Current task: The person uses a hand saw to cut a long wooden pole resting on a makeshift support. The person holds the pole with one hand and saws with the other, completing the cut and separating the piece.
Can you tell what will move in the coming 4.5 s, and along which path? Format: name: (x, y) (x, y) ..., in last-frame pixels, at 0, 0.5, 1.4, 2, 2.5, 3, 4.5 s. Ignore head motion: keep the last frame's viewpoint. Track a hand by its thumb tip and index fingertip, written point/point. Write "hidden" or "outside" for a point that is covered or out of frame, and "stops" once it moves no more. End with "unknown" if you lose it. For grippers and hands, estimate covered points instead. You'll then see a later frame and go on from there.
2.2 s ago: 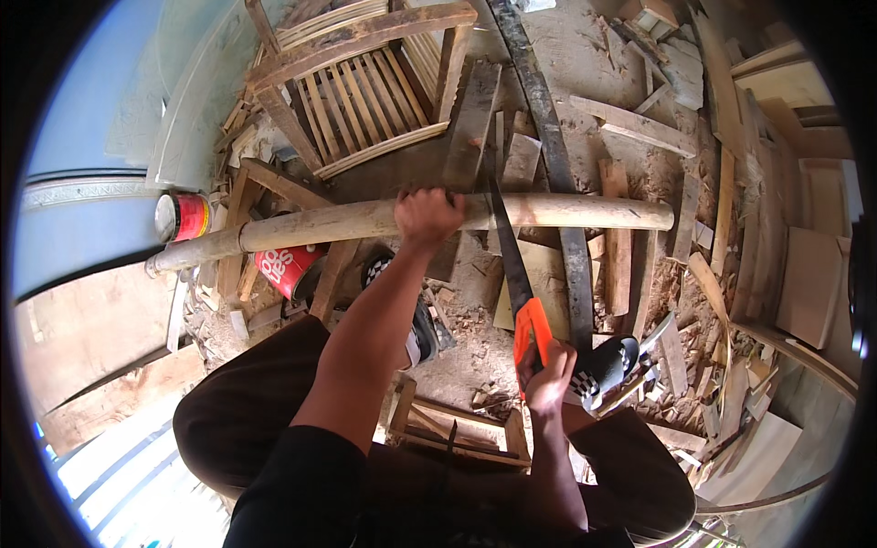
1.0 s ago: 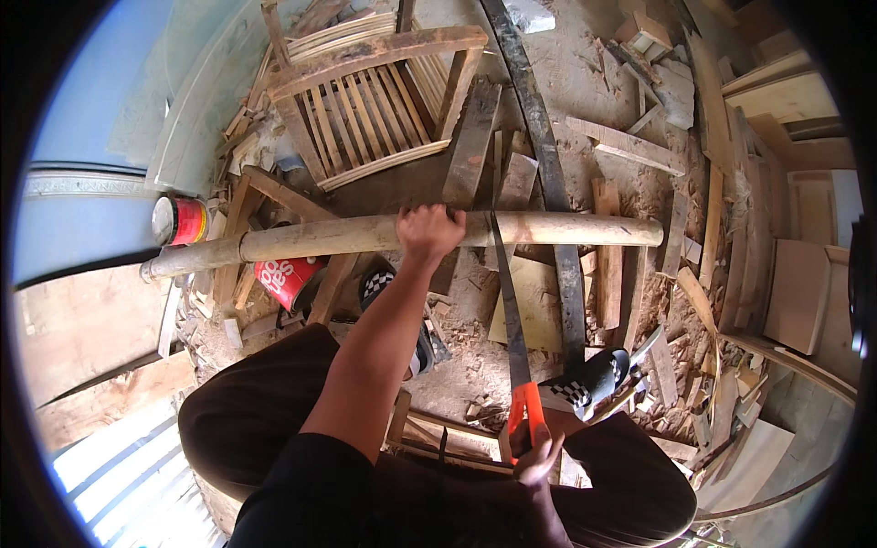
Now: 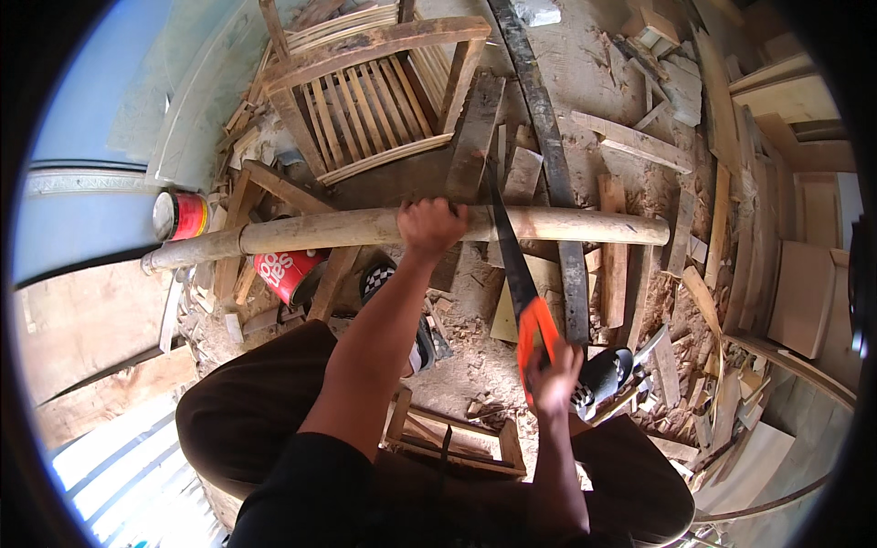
hand saw with orange handle: (521, 282) (514, 352) (506, 262) (509, 291) (512, 306) (506, 314) (516, 329)
right hand: (537, 349)/(544, 348) (542, 431)/(520, 455) (526, 327)/(520, 331) (533, 357)/(516, 368) (529, 372)/(509, 385) (521, 377)/(500, 400) (530, 388)/(514, 413)

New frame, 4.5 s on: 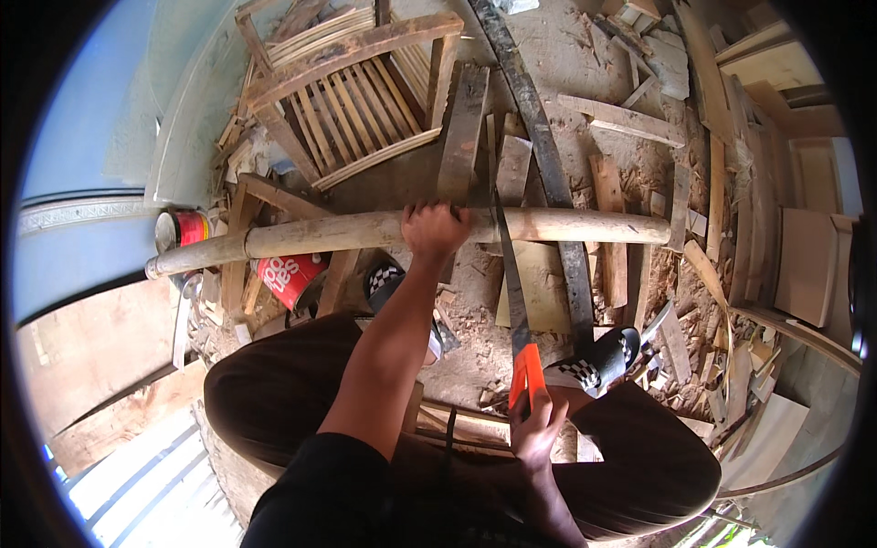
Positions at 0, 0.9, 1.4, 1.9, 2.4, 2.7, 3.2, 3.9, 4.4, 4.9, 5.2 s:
hand saw with orange handle: (518, 315) (515, 284) (510, 267) (508, 265) (510, 280) (509, 319) (510, 310) (516, 350) (518, 275) (525, 296) (519, 316)
right hand: (536, 373)/(522, 398) (546, 330)/(525, 366) (509, 330)/(507, 341) (507, 319)/(507, 335) (508, 343)/(512, 358) (505, 389)/(503, 403) (504, 383)/(504, 394) (508, 421)/(506, 431) (516, 344)/(520, 357) (523, 362)/(526, 383) (519, 388)/(518, 410)

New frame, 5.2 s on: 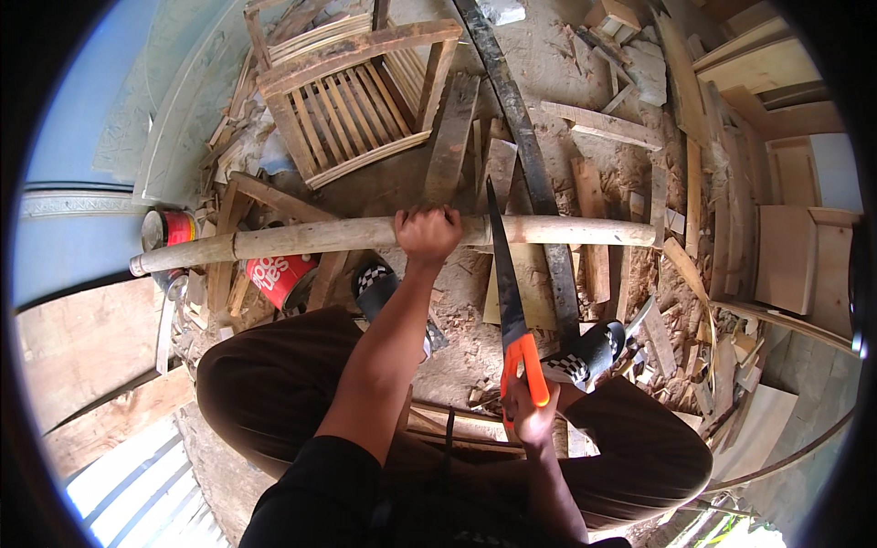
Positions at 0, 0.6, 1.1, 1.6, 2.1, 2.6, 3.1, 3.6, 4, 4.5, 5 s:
hand saw with orange handle: (510, 308) (510, 280) (510, 245) (510, 268) (516, 345) (512, 338) (511, 284) (504, 256) (508, 331) (504, 279) (544, 272)
right hand: (512, 379)/(512, 401) (512, 341)/(511, 361) (504, 294)/(505, 306) (508, 323)/(505, 334) (513, 420)/(513, 439) (515, 411)/(511, 431) (508, 347)/(509, 363) (508, 319)/(505, 335) (505, 398)/(503, 412) (510, 338)/(510, 354) (556, 310)/(550, 340)

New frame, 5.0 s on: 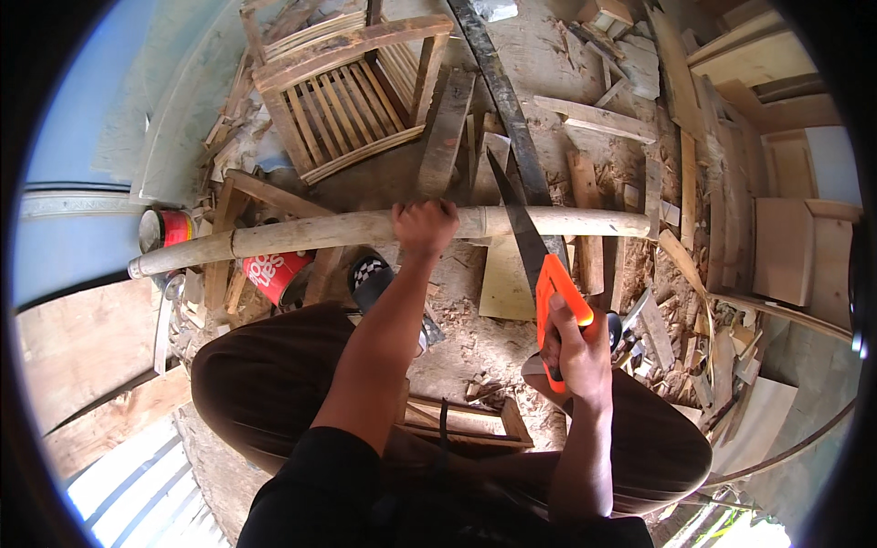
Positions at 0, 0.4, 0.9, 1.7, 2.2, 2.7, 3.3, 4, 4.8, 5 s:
hand saw with orange handle: (537, 260) (517, 292) (512, 322) (506, 313) (584, 277) (527, 297) (544, 320) (504, 289) (467, 316) (470, 316)
long bamboo pole: (392, 226) (391, 231) (392, 238) (393, 236) (388, 221) (394, 220) (374, 216) (377, 220) (340, 245) (341, 244)
left hand: (440, 203)/(433, 217) (442, 208)/(437, 218) (445, 215)/(438, 227) (443, 212)/(437, 225) (446, 197)/(433, 205) (431, 241)/(413, 196) (383, 258)/(362, 220) (375, 238)/(385, 200) (365, 264)/(349, 224) (393, 258)/(375, 217)
right hand: (551, 298)/(546, 328) (557, 352)/(526, 378) (542, 384)/(519, 418) (532, 374)/(513, 392) (629, 366)/(579, 384) (559, 339)/(525, 374) (578, 360)/(536, 386) (528, 325)/(501, 358) (487, 349)/(475, 374) (479, 355)/(467, 371)

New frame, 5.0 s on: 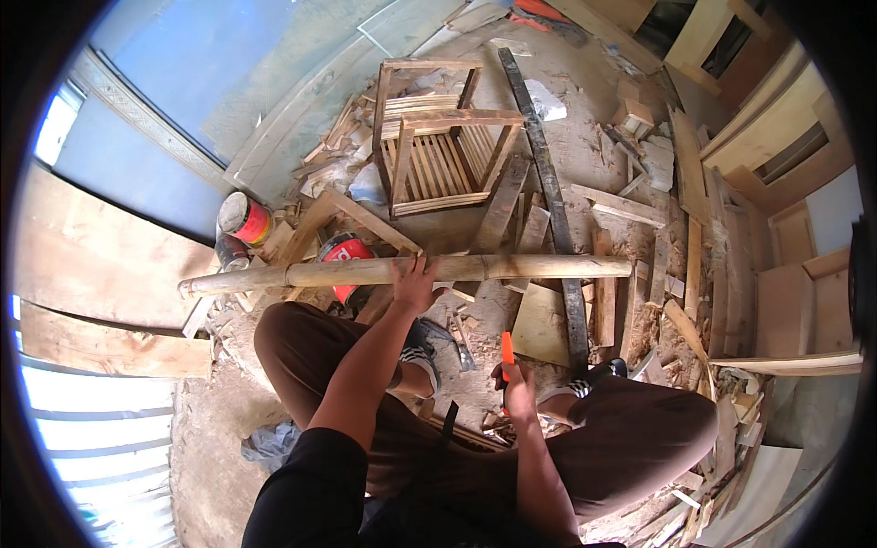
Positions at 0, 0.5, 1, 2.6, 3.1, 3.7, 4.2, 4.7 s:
hand saw with orange handle: (507, 329) (503, 326) (510, 323) (512, 328) (504, 287) (511, 292) (514, 288) (537, 315)
left hand: (446, 291)/(439, 255) (463, 292)/(453, 254) (468, 282)/(455, 253) (473, 279)/(444, 260) stops
right hand: (509, 361)/(496, 377) (522, 363)/(504, 387) (505, 372)/(503, 383) (518, 378)/(517, 390) (511, 336)/(511, 344) (519, 340)/(521, 346) (527, 324)/(525, 338) (535, 367)/(533, 363)

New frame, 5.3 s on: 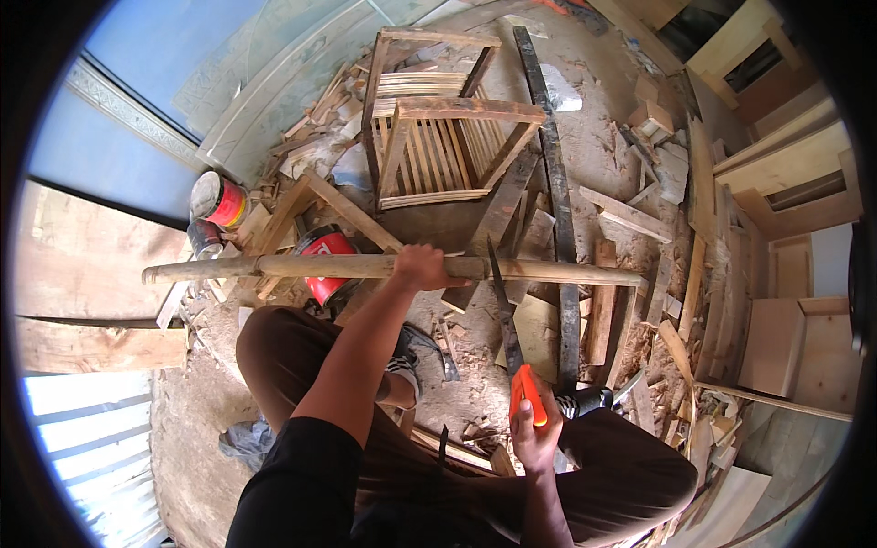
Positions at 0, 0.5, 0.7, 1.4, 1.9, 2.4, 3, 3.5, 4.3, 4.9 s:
hand saw with orange handle: (511, 345) (513, 361) (516, 367) (521, 355) (520, 362) (504, 290) (508, 303) (519, 350) (505, 367) (497, 314)
right hand: (520, 400)/(529, 378) (536, 418)/(535, 393) (541, 426)/(535, 406) (543, 402)/(544, 384) (548, 422)/(544, 400) (521, 324)/(517, 312) (532, 355)/(528, 348) (544, 399)/(537, 386) (511, 420)/(511, 423) (498, 358)/(498, 357)

